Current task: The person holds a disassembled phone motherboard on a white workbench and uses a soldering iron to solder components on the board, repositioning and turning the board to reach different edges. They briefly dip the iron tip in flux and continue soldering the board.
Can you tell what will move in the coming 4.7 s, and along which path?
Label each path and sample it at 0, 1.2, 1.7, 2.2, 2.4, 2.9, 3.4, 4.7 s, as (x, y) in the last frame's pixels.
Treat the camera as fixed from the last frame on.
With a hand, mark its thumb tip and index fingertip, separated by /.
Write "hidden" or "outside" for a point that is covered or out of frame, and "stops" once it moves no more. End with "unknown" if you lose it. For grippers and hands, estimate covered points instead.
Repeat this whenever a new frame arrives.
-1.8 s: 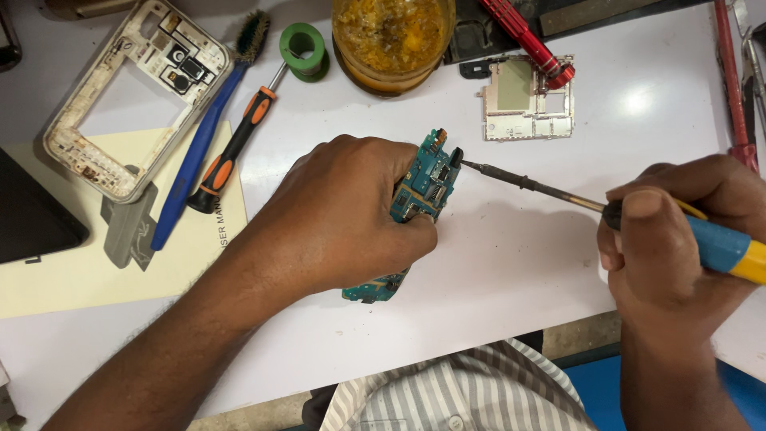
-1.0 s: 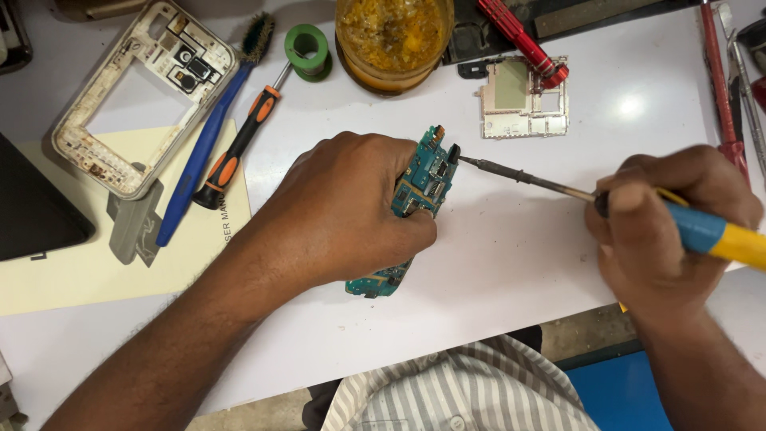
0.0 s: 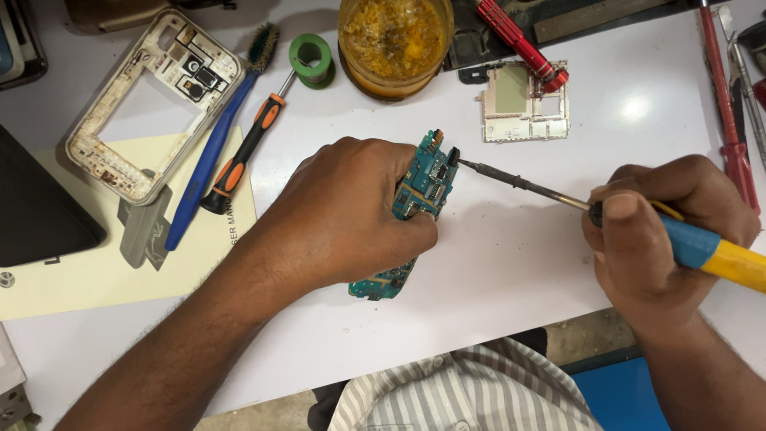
right hand: (616, 197)/(629, 207) (629, 178)/(629, 199) stops

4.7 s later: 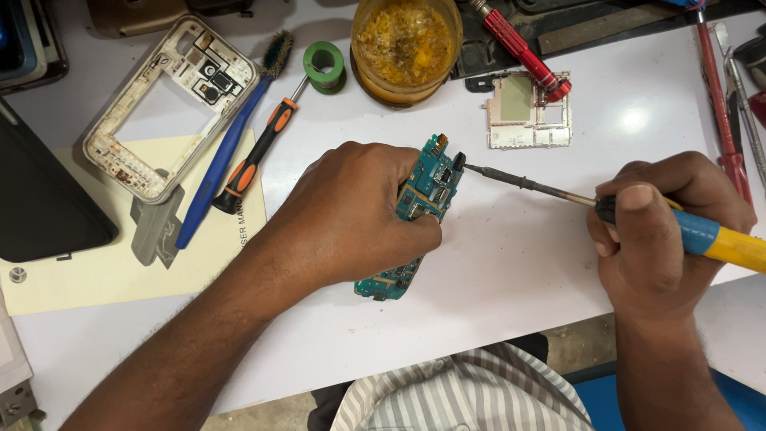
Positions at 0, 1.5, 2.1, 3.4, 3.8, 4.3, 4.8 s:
teal phone motherboard: (416, 215) (416, 216) (416, 215) (416, 214) (412, 213) (404, 203) (406, 187)
blue and yellow soldering iron: (643, 221) (643, 221) (642, 221) (640, 221) (638, 220) (638, 213) (642, 172)
left hand: (423, 232)/(399, 226) (422, 232)/(399, 226) (423, 234)/(398, 225) (423, 231)/(397, 223) (422, 231)/(396, 222) (414, 218)/(394, 199) (412, 205)/(398, 160)
right hand: (629, 182)/(624, 202) (630, 180)/(624, 202) (628, 181)/(625, 201) (630, 183)/(624, 204) (628, 180)/(625, 203) (611, 177)/(606, 201) (600, 150)/(617, 151)

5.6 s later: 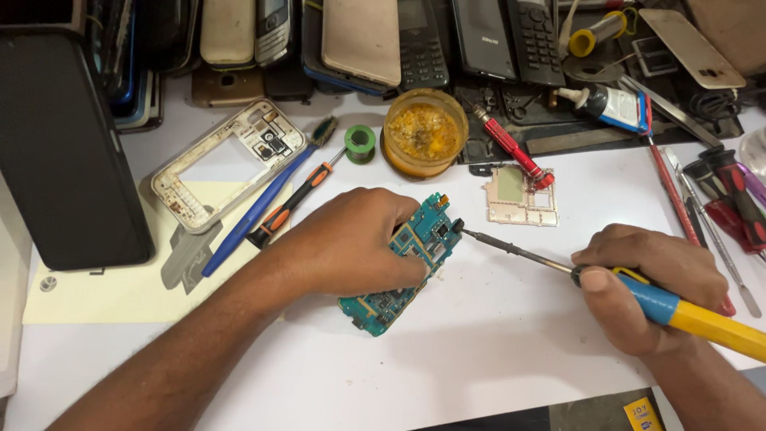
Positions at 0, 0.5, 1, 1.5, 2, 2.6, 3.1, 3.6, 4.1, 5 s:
teal phone motherboard: (405, 263) (406, 263) (407, 264) (406, 265) (403, 264) (404, 265) (415, 268) (414, 261) (426, 271) (435, 270)
blue and yellow soldering iron: (628, 293) (630, 286) (631, 291) (625, 293) (619, 291) (615, 295) (615, 299) (606, 308) (664, 358) (671, 329)
left hand: (412, 275)/(406, 259) (412, 275)/(402, 258) (413, 277)/(404, 259) (413, 277)/(405, 261) (411, 276)/(400, 260) (416, 274)/(397, 260) (414, 275)/(399, 271) (417, 271)/(403, 258) (421, 287)/(428, 239) (438, 288)/(462, 220)
right hand: (589, 266)/(593, 258) (589, 261)/(593, 256) (595, 265)/(597, 257) (590, 268)/(593, 260) (580, 269)/(583, 263) (575, 269)/(579, 266) (577, 267)/(583, 270) (556, 289)/(577, 274) (634, 351)/(627, 314) (684, 345)/(675, 309)

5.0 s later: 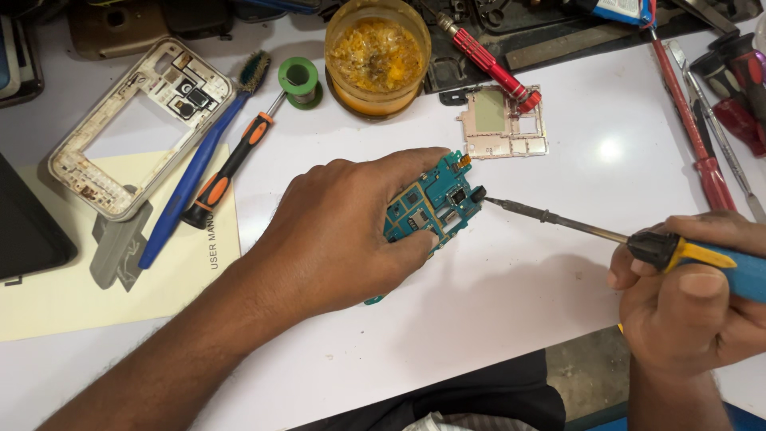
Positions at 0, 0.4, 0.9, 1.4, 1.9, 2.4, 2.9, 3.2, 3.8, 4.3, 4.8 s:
blue and yellow soldering iron: (674, 254) (672, 246) (673, 244) (671, 241) (668, 259) (697, 222) (715, 213) (712, 208) (737, 159) (679, 156) (681, 165)
left hand: (418, 242)/(438, 161) (417, 243)/(440, 162) (415, 241)/(438, 162) (415, 242)/(438, 163) (413, 247)/(442, 158) (407, 250)/(424, 174) (416, 250)/(420, 193) (416, 247)/(421, 196) (419, 246)/(421, 191) (418, 243)/(421, 186) (417, 247)/(416, 189)
right hand: (690, 271)/(677, 230) (696, 257)/(672, 232) (701, 249)/(670, 225) (693, 252)/(670, 223) (675, 269)/(667, 234) (728, 226)/(685, 217) outside/(699, 247) outside/(696, 240) outside/(715, 172) (653, 140)/(674, 137) (646, 151)/(662, 157)

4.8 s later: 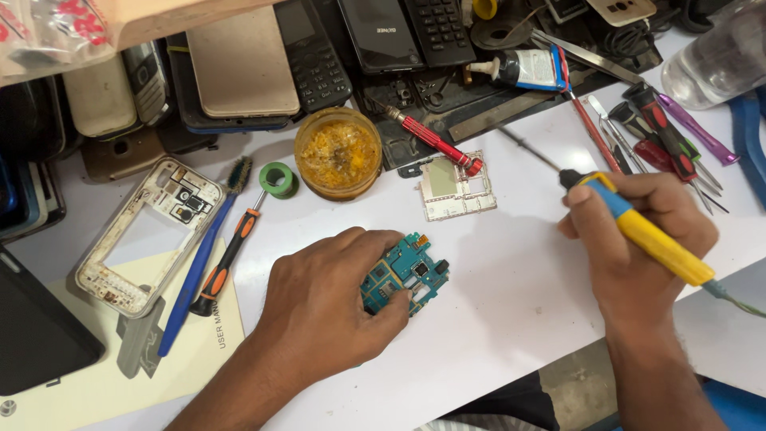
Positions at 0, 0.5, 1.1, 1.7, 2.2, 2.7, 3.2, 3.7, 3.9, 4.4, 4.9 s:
blue and yellow soldering iron: (612, 204) (600, 205) (594, 222) (587, 215) (594, 202) (590, 205) (582, 206) (598, 195) (598, 196) (597, 198) (586, 206)
right hand: (581, 194)/(596, 196) (577, 193)/(589, 201) (562, 202)/(572, 190) (558, 203)/(567, 189) (557, 188)/(576, 167) (553, 190)/(571, 170) (559, 186)/(574, 168) (560, 184)/(579, 165) (563, 183)/(579, 164) (557, 188)/(574, 168) (553, 189)/(573, 171)

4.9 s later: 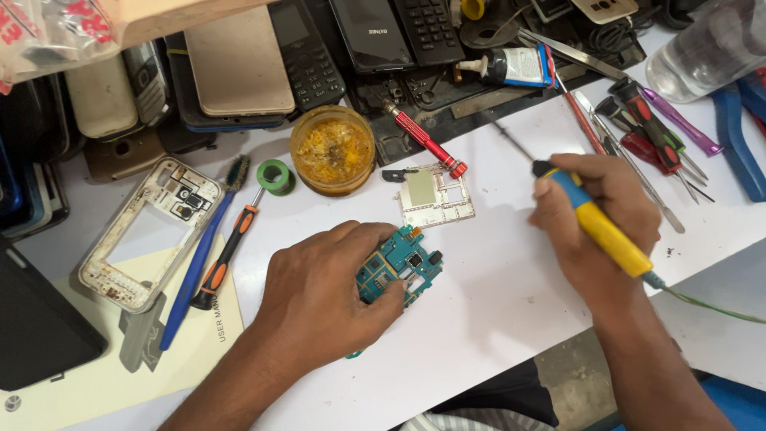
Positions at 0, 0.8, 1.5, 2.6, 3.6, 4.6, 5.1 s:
teal phone motherboard: (381, 279) (381, 279) (381, 280) (361, 288) (384, 282) (380, 286) hidden
blue and yellow soldering iron: (576, 198) (586, 191) (764, 202) outside (652, 229) (615, 224) (753, 209)
round jar of yellow flux: (333, 148) (333, 148) (333, 148) (333, 148) (333, 148) (334, 150) (502, 184)
left hand: (393, 289)/(387, 237) (392, 289)/(387, 238) (394, 288)/(389, 238) (381, 292)/(369, 240) (393, 283)/(385, 236) (357, 194)/(291, 121) (495, 228)/(479, 139)
right hand: (543, 182)/(562, 164) (548, 182)/(560, 166) outside outside (685, 229)/(651, 233) (638, 213)/(607, 232) outside/(732, 230)

